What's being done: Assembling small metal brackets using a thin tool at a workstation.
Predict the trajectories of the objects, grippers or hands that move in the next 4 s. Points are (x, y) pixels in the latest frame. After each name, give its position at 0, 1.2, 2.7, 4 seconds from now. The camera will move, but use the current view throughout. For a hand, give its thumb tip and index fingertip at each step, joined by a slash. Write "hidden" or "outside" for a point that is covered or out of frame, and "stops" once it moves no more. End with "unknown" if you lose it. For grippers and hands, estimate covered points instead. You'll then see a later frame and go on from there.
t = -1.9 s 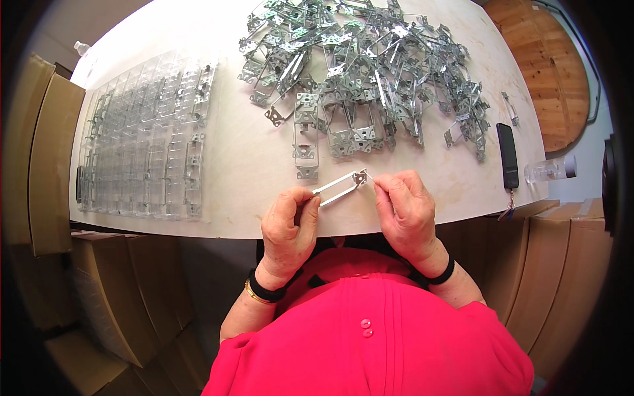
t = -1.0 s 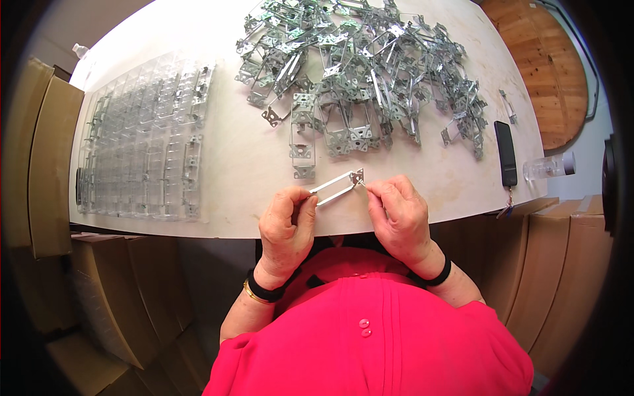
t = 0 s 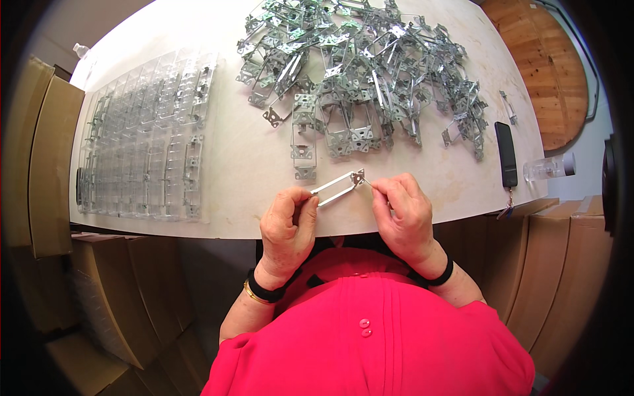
rectangular metal bracket: (335, 189) (334, 189) (335, 190) (322, 197)
thin metal pin tool: (371, 184) (370, 187) (373, 188) (404, 179)
left hand: (313, 200)/(307, 196) (314, 202)/(307, 201) (315, 201)/(307, 199) (366, 190)/(365, 169)
right hand: (378, 194)/(378, 186) (378, 192)/(377, 190) (380, 198)/(379, 190) (412, 186)/(411, 186)

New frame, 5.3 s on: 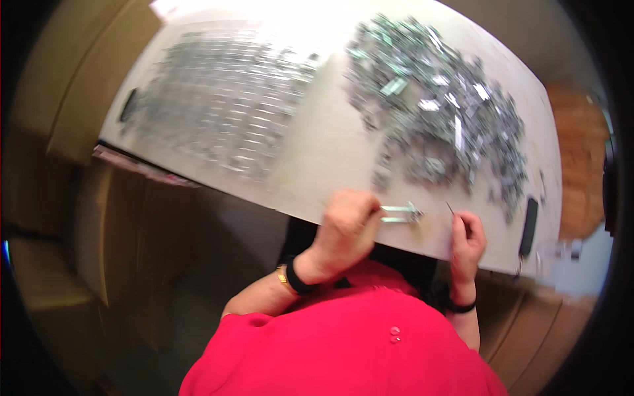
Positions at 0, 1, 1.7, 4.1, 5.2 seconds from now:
thin metal pin tool: (452, 210) (425, 217) stops
right hand: (456, 220)/(455, 218) (427, 227)/(432, 218) (424, 226)/(430, 214) (420, 226)/(425, 219) (424, 225)/(429, 220)

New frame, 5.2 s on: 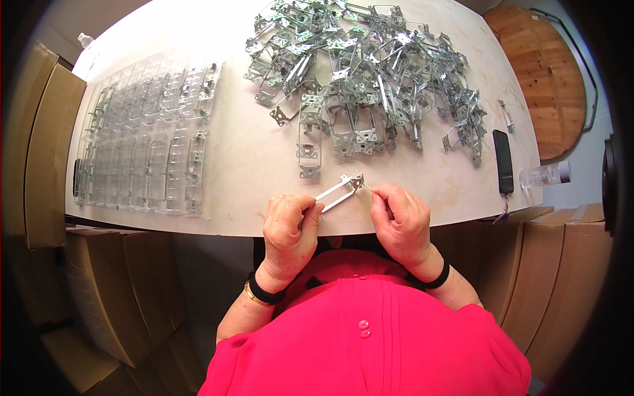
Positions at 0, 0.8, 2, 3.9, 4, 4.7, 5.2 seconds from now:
rectangular metal bracket: (336, 195) (335, 194) (335, 194) (337, 193) (337, 193) (336, 193) (356, 192)
thin metal pin tool: (369, 189) (369, 191) (367, 196) (392, 186) stops
left hand: (317, 204)/(313, 204) (317, 205)/(312, 204) (317, 205)/(313, 203) (319, 205)/(316, 199) (318, 205)/(315, 198) (296, 193)/(300, 180) (354, 191)/(364, 171)
right hand: (377, 198)/(378, 192) (376, 200)/(377, 193) (374, 200)/(374, 198) (398, 192)/(398, 188) stops

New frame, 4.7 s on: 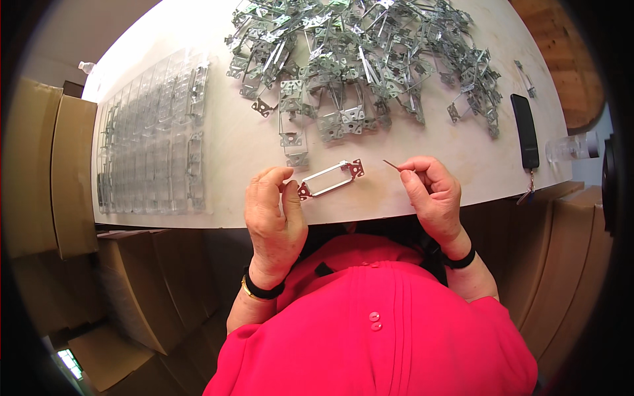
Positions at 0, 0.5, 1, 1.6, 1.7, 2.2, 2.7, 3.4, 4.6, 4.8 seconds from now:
rectangular metal bracket: (329, 179) (347, 177) (368, 175) (334, 190) (336, 187) (337, 186) (338, 185) stops
thin metal pin tool: (394, 166) (394, 166) (398, 165) (388, 170) (376, 177) (368, 177) (369, 176) (373, 175) (371, 170) (372, 175)
left hand: (287, 182)/(288, 170) (349, 175)/(355, 153) (363, 178)/(370, 171) (313, 206)/(305, 195) (314, 204)/(306, 195) (314, 201)/(309, 193) stops
right hand: (403, 173)/(402, 169) (403, 173)/(401, 170) (406, 173)/(404, 168) (394, 179)/(395, 172) (383, 184)/(385, 175) (378, 188)/(373, 177) (378, 187)/(374, 174) (383, 189)/(379, 178) (381, 182)/(379, 173) (381, 188)/(378, 179)

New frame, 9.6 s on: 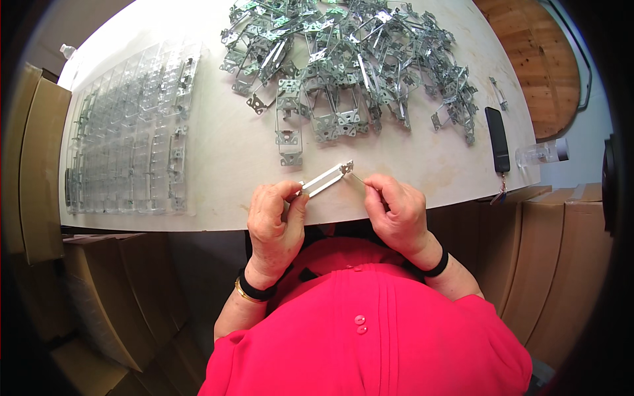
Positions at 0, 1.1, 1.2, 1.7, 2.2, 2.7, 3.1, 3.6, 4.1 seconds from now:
rectangular metal bracket: (323, 180) (342, 188) (345, 190) (327, 180) (98, 174) hidden hidden hidden (87, 124)
thin metal pin tool: (361, 179) (400, 163) (401, 162) (400, 149) (415, 128) (413, 130) (413, 135) (414, 139) hidden
left hand: (300, 194)/(297, 188) (325, 194)/(322, 189) (328, 194)/(325, 187) (306, 187)/(300, 187) (91, 169)/(94, 171) (68, 128)/(71, 127) (92, 116)/(93, 117) (96, 123)/(97, 122) (96, 128)/(97, 129)
right hand: (370, 187)/(371, 183) (408, 170)/(405, 169) (410, 168)/(407, 167) (409, 152)/(407, 153) (416, 135)/(415, 137) (416, 134)/(415, 137) (416, 141)/(415, 143) (417, 144)/(416, 147) unknown

